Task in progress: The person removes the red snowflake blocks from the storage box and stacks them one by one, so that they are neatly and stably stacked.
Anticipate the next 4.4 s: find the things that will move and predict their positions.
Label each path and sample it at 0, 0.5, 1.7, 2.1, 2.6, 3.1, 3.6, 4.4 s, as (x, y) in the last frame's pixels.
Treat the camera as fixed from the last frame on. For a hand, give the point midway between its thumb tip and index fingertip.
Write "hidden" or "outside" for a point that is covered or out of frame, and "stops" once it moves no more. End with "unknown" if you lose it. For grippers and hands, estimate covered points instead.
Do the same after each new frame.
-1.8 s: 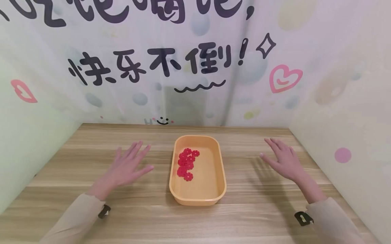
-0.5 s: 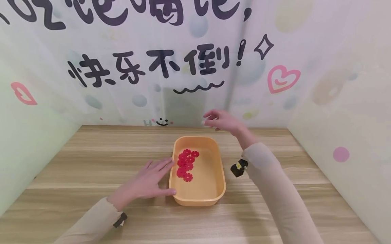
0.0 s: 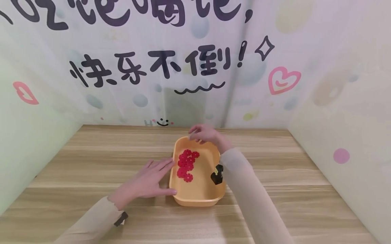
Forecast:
right hand: (188, 137) (184, 156) (182, 165) (181, 163) (180, 164) (180, 165) (180, 166) (182, 159)

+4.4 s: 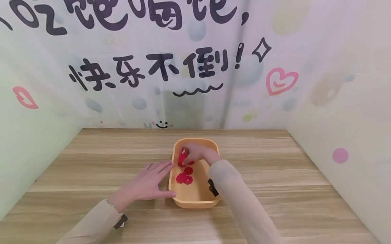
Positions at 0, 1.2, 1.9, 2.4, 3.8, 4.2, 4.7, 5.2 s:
red snowflake block: (182, 158) (203, 153) (220, 156) (233, 164) (242, 174) stops
right hand: (181, 161) (202, 155) (219, 157) (232, 165) (233, 156) (212, 140) (189, 140) (182, 152)

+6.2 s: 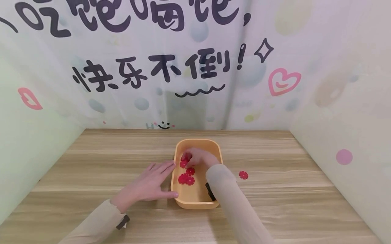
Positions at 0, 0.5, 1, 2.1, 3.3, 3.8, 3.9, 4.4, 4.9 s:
red snowflake block: (184, 164) (184, 163) (184, 163) (195, 144) (219, 160) (237, 168) (240, 170) (244, 173) (243, 174)
right hand: (184, 164) (183, 165) (184, 166) (194, 147) (217, 162) (235, 169) (238, 171) (242, 175) (241, 176)

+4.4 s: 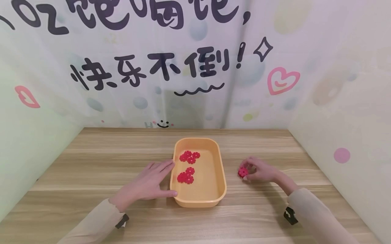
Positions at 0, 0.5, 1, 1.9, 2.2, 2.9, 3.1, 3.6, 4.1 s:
right hand: (241, 174) (240, 175) (240, 175) (240, 175) (241, 171) (227, 138) (216, 134) (192, 137) (184, 150)

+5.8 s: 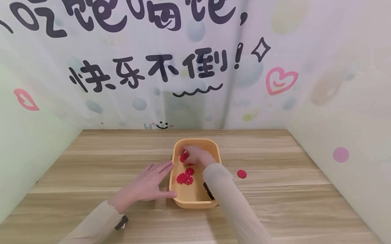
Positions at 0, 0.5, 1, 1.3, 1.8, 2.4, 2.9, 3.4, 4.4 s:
red snowflake block: (184, 157) (185, 156) (186, 144) (192, 143) (206, 148) (218, 154) (229, 161) (240, 170) (242, 173)
right hand: (181, 160) (182, 159) (184, 148) (191, 145) (204, 149) (216, 155) (226, 163) (238, 172) (240, 175)

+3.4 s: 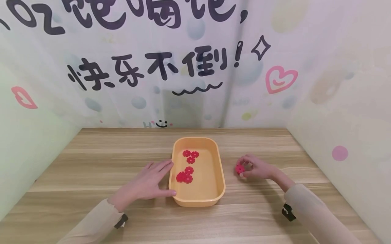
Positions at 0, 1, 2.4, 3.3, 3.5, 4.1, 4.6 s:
right hand: (237, 170) (240, 174) (239, 169) (200, 137) (190, 136) (189, 152) (190, 159)

